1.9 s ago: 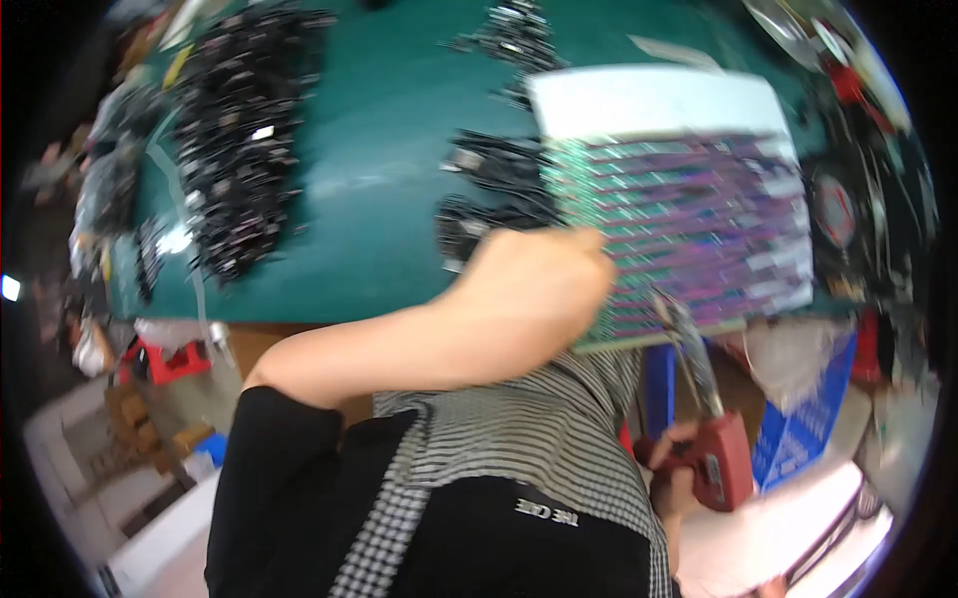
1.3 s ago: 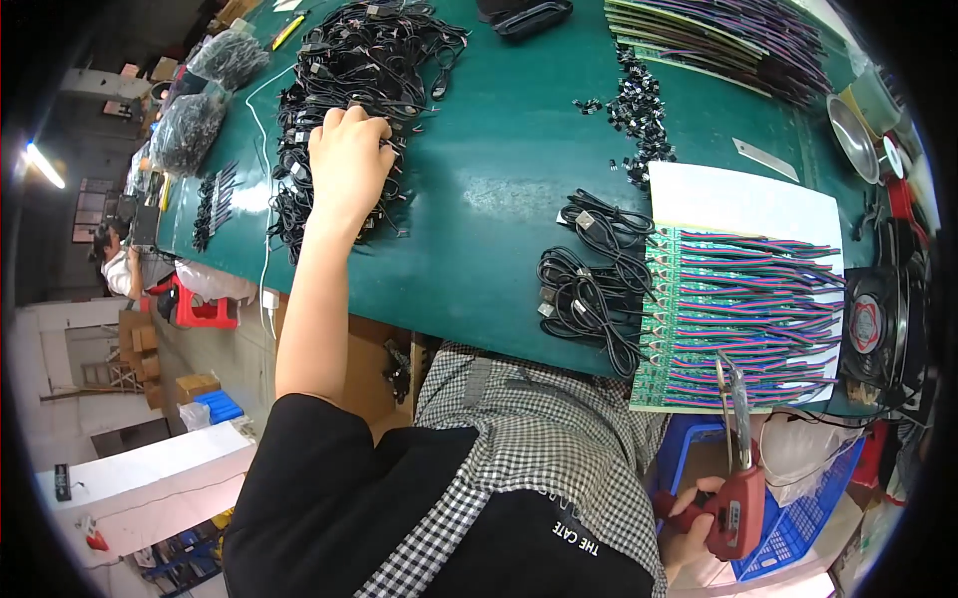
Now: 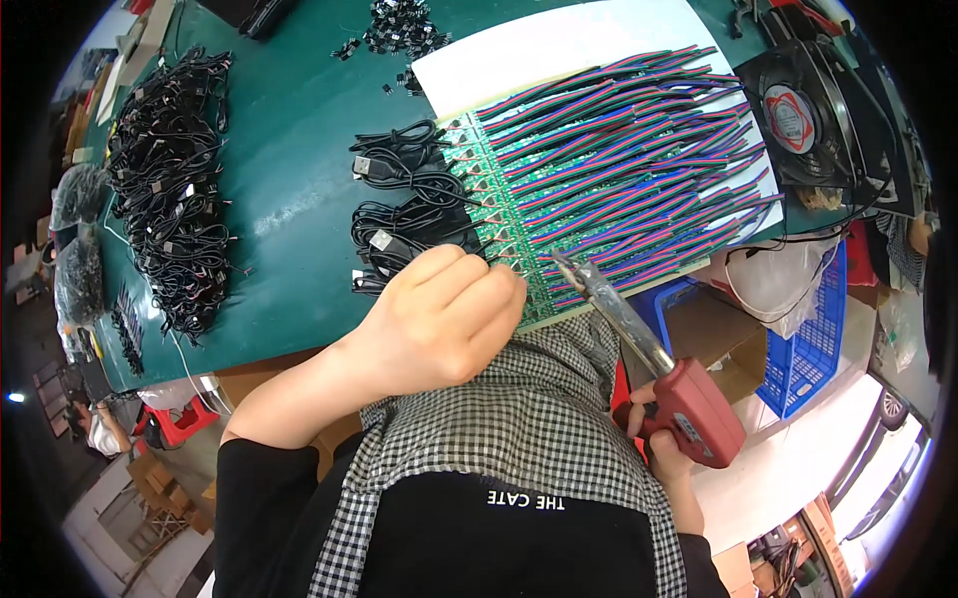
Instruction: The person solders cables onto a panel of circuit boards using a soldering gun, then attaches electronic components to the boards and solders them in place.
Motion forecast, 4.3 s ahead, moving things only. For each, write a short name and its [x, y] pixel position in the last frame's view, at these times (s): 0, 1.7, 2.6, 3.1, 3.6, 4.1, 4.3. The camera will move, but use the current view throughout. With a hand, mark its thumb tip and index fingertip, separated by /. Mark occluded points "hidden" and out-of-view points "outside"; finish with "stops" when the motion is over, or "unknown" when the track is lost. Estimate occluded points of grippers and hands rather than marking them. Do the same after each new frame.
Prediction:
red soldering gun: [689, 396] [678, 408] [672, 410] [688, 410] [669, 410] [804, 433] [851, 338]
left hand: [489, 313]/[514, 281] [491, 305]/[514, 283] [511, 295]/[520, 281] [512, 297]/[520, 282] [508, 296]/[516, 281] [494, 303]/[502, 293] [492, 304]/[501, 293]
right hand: [650, 444]/[656, 369] [622, 451]/[643, 389] [623, 448]/[648, 384] [633, 451]/[657, 389] [616, 458]/[649, 385] [768, 463]/[767, 387] [822, 336]/[836, 317]

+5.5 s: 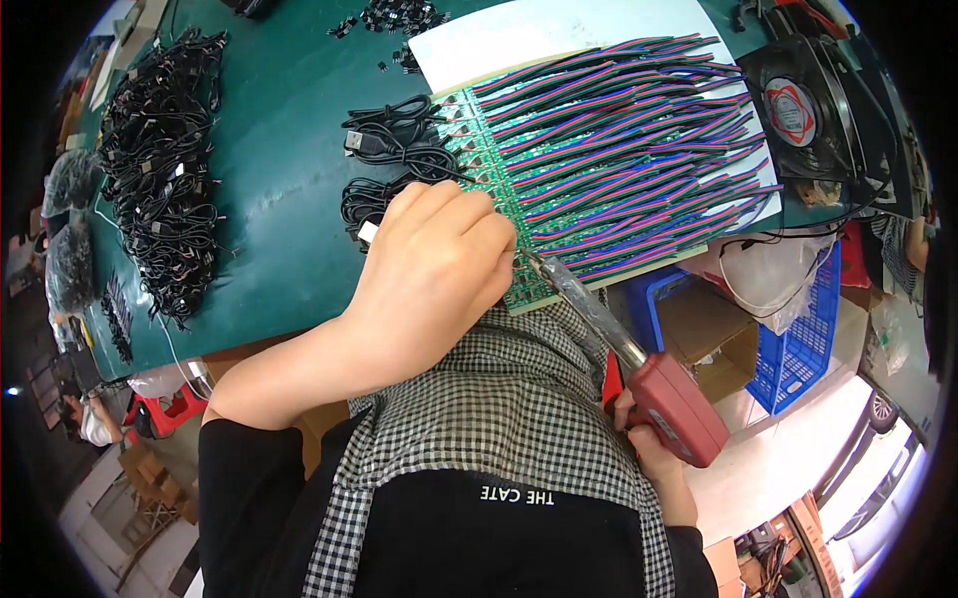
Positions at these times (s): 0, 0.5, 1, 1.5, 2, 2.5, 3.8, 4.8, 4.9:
red soldering gun: [666, 392] [665, 392] [718, 379] [717, 363] [716, 388] [681, 409] [672, 410] [657, 412] [657, 412]
coiled black USB cable: hidden hidden hidden [201, 120] [276, 153] [419, 225] [410, 210] hidden hidden
left hand: [495, 256]/[497, 249] [496, 254]/[495, 248] [509, 265]/[505, 258] [214, 129]/[212, 118] [436, 279]/[457, 255] [487, 306]/[518, 279] [482, 303]/[514, 278] [496, 287]/[510, 283] [499, 286]/[512, 282]
right hand: [606, 421]/[626, 385] [606, 429]/[632, 376] [679, 423]/[675, 365] [687, 404]/[697, 347] [680, 429]/[680, 355] [636, 456]/[642, 388] [605, 441]/[638, 386] [605, 454]/[639, 381] [610, 451]/[639, 383]

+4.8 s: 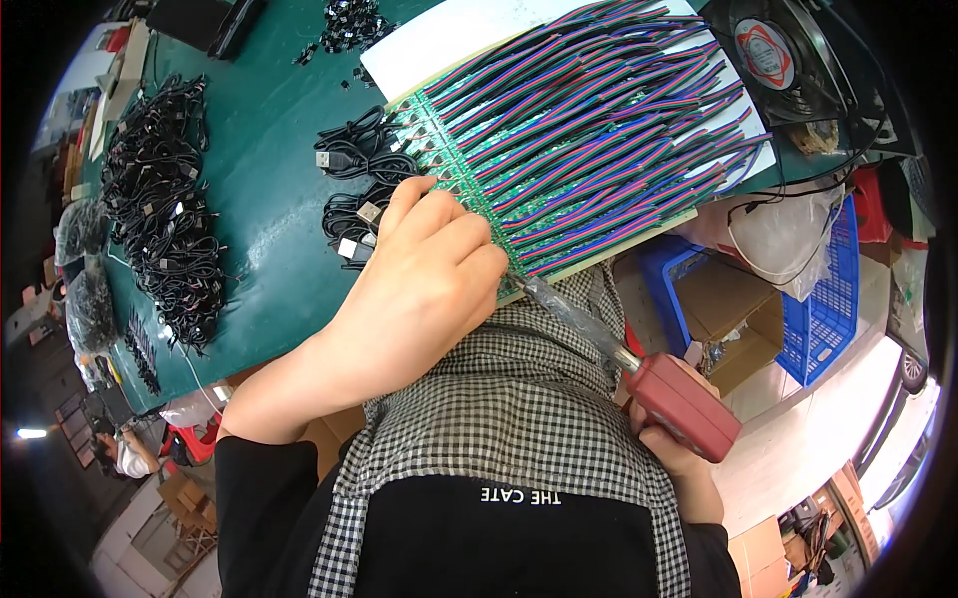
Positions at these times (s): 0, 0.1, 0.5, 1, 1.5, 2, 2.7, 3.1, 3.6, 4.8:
red soldering gun: [671, 393] [672, 393] [717, 375] [727, 354] [726, 363] [702, 390] [680, 393] [676, 393] [689, 394] [681, 398]
coiled black USB cable: hidden hidden hidden [183, 185] [218, 188] hidden hidden hidden hidden hidden
left hand: [479, 278]/[490, 272] [482, 277]/[492, 271] [481, 294]/[477, 282] [197, 186]/[200, 184] [230, 169]/[229, 155] [479, 300]/[501, 286] [476, 302]/[497, 288] [479, 295]/[485, 290] [475, 300]/[497, 284] [473, 311]/[498, 290]
right hand: [619, 443]/[649, 362] [624, 439]/[651, 364] [648, 427]/[652, 372] [702, 403]/[695, 344] [697, 409]/[686, 350] [651, 435]/[659, 376] [630, 439]/[655, 364] [628, 443]/[651, 365] [631, 425]/[651, 376] [642, 447]/[658, 370]

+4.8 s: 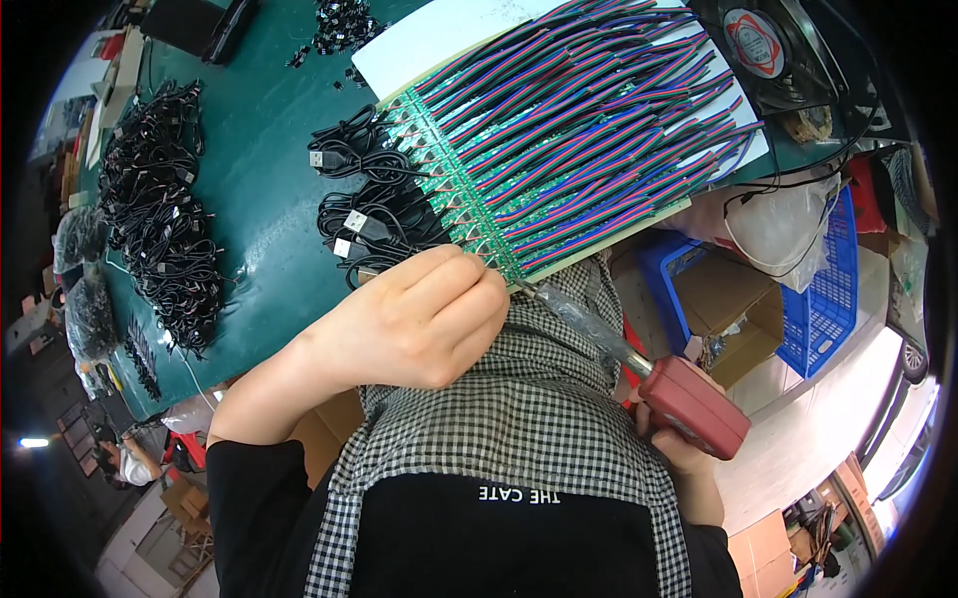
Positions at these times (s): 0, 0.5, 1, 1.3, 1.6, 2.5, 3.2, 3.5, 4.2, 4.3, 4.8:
red soldering gun: [681, 393] [672, 394] [727, 370] [803, 209] outside outside outside [593, 38] [589, 9] outside outside
green circuit board panel with wires: [557, 136] [557, 136] [557, 136] [557, 136] [557, 136] [557, 136] [557, 136] [557, 136] [123, 392] [150, 496] [305, 431]
left hand: [470, 309]/[495, 287] [469, 312]/[495, 289] [468, 308]/[493, 286] [482, 311]/[492, 297] [485, 273]/[462, 196] [426, 254]/[408, 217] [485, 254]/[410, 121] [478, 255]/[411, 149] [152, 359]/[148, 327] [149, 435]/[143, 406] [297, 438]/[291, 437]
right hand: [643, 443]/[658, 366] [629, 443]/[655, 359] [697, 429]/[685, 337] [831, 259]/[770, 167] [739, 8]/outside outside outside [603, 38]/[550, 22] outside outside outside

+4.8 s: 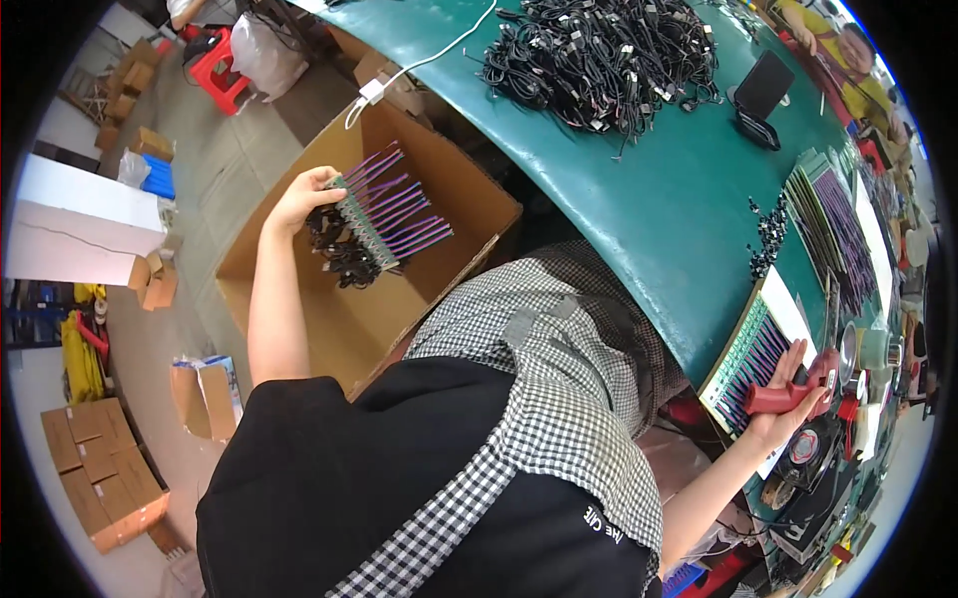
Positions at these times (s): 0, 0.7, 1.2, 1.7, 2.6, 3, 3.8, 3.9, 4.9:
red soldering gun: [817, 381] [790, 372] [795, 368] [806, 394] hidden outside [738, 592] [744, 581] [753, 446]
small black three-pin component: hidden hidden hidden hidden hidden hidden [742, 243] [739, 249] [745, 296]
left hand: [342, 194]/[338, 186] [673, 263]/[703, 246] [685, 357]/[724, 341] [691, 372]/[742, 358] [700, 389]/[751, 369] [695, 381]/[746, 362] [733, 253]/[741, 242] [733, 251]/[740, 242] [741, 296]/[749, 286]
right hand: [819, 386]/[815, 351] [790, 375]/[788, 352] [794, 376]/[790, 349] [807, 407]/[804, 368] unknown

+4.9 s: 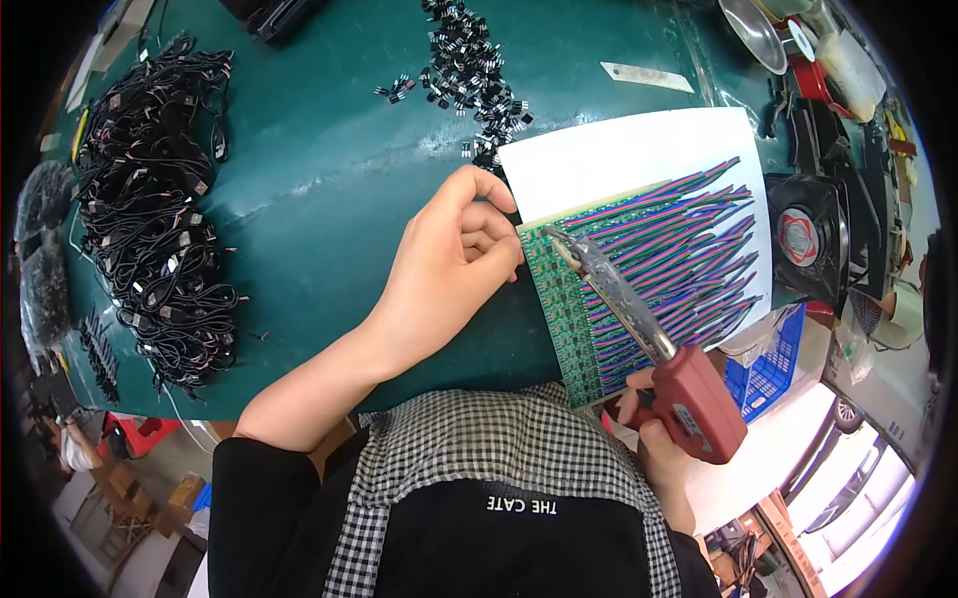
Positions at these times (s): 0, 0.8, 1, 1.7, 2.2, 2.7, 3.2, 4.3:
red soldering gun: [692, 389] [667, 397] [667, 397] [668, 399] [669, 401] [675, 399] [684, 395] [664, 407]
small black three-pin component: hidden hidden hidden hidden hidden hidden [404, 93] [518, 249]
left hand: [510, 240]/[507, 209] [509, 243]/[504, 229] [510, 239]/[504, 229] [508, 240]/[504, 231] [508, 240]/[504, 231] [505, 239]/[501, 229] [396, 102]/[389, 85] [513, 258]/[494, 238]
right hand: [632, 436]/[647, 369] [608, 432]/[634, 363] unknown

